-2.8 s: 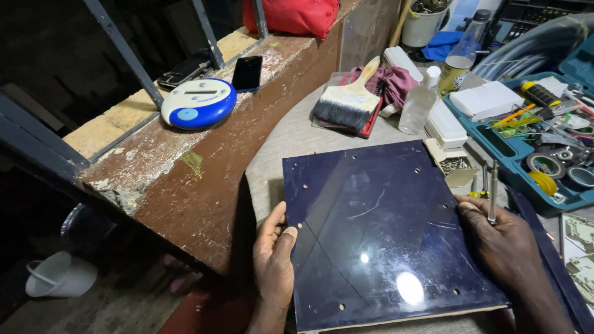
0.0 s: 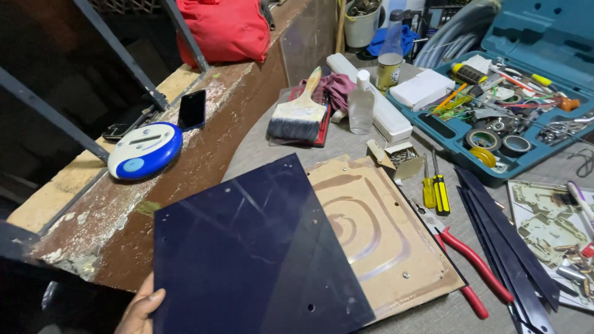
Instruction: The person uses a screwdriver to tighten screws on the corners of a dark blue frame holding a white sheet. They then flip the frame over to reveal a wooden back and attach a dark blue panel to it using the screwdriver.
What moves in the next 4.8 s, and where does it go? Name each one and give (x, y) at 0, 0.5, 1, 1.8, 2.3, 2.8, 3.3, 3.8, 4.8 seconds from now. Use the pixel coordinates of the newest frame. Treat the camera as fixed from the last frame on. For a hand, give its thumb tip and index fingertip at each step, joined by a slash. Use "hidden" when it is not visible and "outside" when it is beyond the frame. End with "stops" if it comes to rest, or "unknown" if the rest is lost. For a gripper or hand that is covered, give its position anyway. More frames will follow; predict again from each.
dark blue glossy panel: (255, 255) (276, 253) (298, 255) (328, 242) (326, 242) (331, 242) stops
clear-handled screwdriver: hidden hidden hidden (488, 280) (509, 270) (516, 268) (507, 267) (501, 266) (429, 260)
left hand: (157, 290)/(167, 263) (183, 285)/(187, 256) (211, 274)/(216, 243) (256, 255)/(236, 233) (254, 257)/(238, 236) (257, 257)/(241, 236) (258, 258)/(236, 229) (345, 209)/(345, 179) (333, 189)/(340, 171)

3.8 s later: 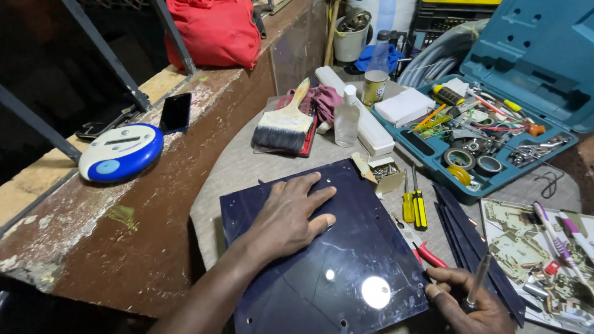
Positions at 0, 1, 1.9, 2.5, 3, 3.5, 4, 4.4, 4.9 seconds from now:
clear-handled screwdriver: (478, 281) (412, 274) (419, 243) (374, 126) (344, 133) (344, 138) (343, 141) (331, 140) (329, 142)
left hand: (331, 220)/(332, 190) (321, 200)/(328, 182) (336, 217)/(328, 176) (337, 214)/(321, 170) stops
right hand: (432, 292)/(428, 274) (419, 285)/(401, 250) (473, 282)/(435, 242) (374, 125)/(395, 80) (348, 125)/(340, 83) (346, 134)/(339, 96) (347, 133)/(341, 100) (329, 128)/(327, 103) (322, 129)/(313, 93)

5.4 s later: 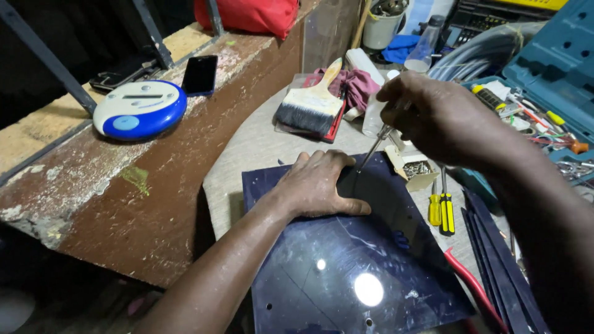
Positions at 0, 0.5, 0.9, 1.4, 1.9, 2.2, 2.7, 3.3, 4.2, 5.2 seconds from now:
right hand: (389, 114)/(385, 106) (380, 96)/(389, 83) (380, 109)/(395, 95) (374, 94)/(388, 79) (373, 93)/(398, 94) (372, 88)/(376, 75) (377, 92)/(402, 94) (377, 109)/(377, 89) (370, 96)/(384, 74) (377, 118)/(374, 70)

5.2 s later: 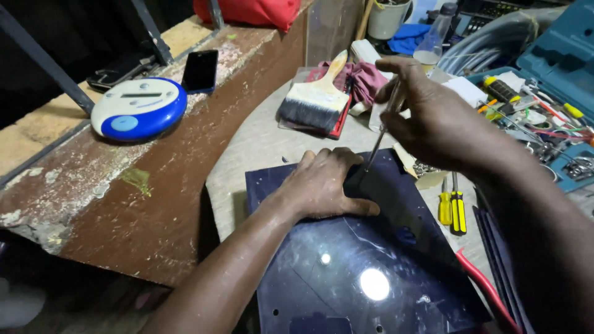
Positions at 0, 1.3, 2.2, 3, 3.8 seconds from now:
clear-handled screwdriver: (384, 126) (382, 128) (519, 279) (509, 281) (487, 272)
right hand: (385, 118)/(382, 68) (382, 107)/(378, 86) (555, 271)/(556, 206) (545, 289)/(537, 239) (486, 280)/(486, 226)

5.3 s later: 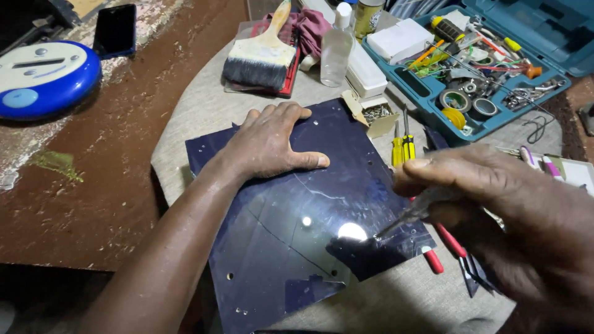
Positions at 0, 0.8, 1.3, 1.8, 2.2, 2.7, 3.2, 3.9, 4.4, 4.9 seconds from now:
clear-handled screwdriver: (413, 212) (411, 207) (416, 202) (416, 196) (417, 205) (404, 223) (426, 185) (343, 80) (344, 82) (333, 70)
right hand: (441, 216)/(412, 162) (406, 196)/(416, 167) (411, 197)/(425, 148) (397, 197)/(414, 136) (413, 207)/(436, 166) (421, 222)/(419, 192) (423, 165)/(453, 118) (345, 66)/(351, 38) (353, 68)/(353, 43) (319, 49)/(356, 26)

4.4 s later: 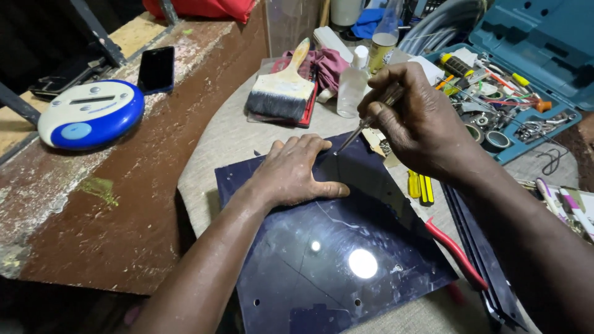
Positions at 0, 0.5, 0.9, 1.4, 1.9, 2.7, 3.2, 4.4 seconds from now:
dark blue glossy panel: (329, 227) (328, 228) (334, 224) (329, 224) (323, 232) (322, 232) (303, 232) (301, 213)
clear-handled screwdriver: (367, 122) (355, 109) (440, 120) (523, 279) (474, 293) (470, 291) outside (427, 204)
left hand: (349, 192)/(330, 145) (349, 192)/(329, 144) (349, 195)/(331, 144) (235, 143)/(233, 132) (222, 167)/(233, 165) (194, 220)/(203, 195) (223, 193)/(229, 173) (220, 174)/(229, 168)
right hand: (375, 109)/(375, 88) (342, 91)/(377, 73) (437, 78)/(452, 70) (484, 276)/(475, 260) (442, 290)/(439, 255) (451, 283)/(434, 252) (402, 327)/(392, 294) (405, 196)/(423, 193)

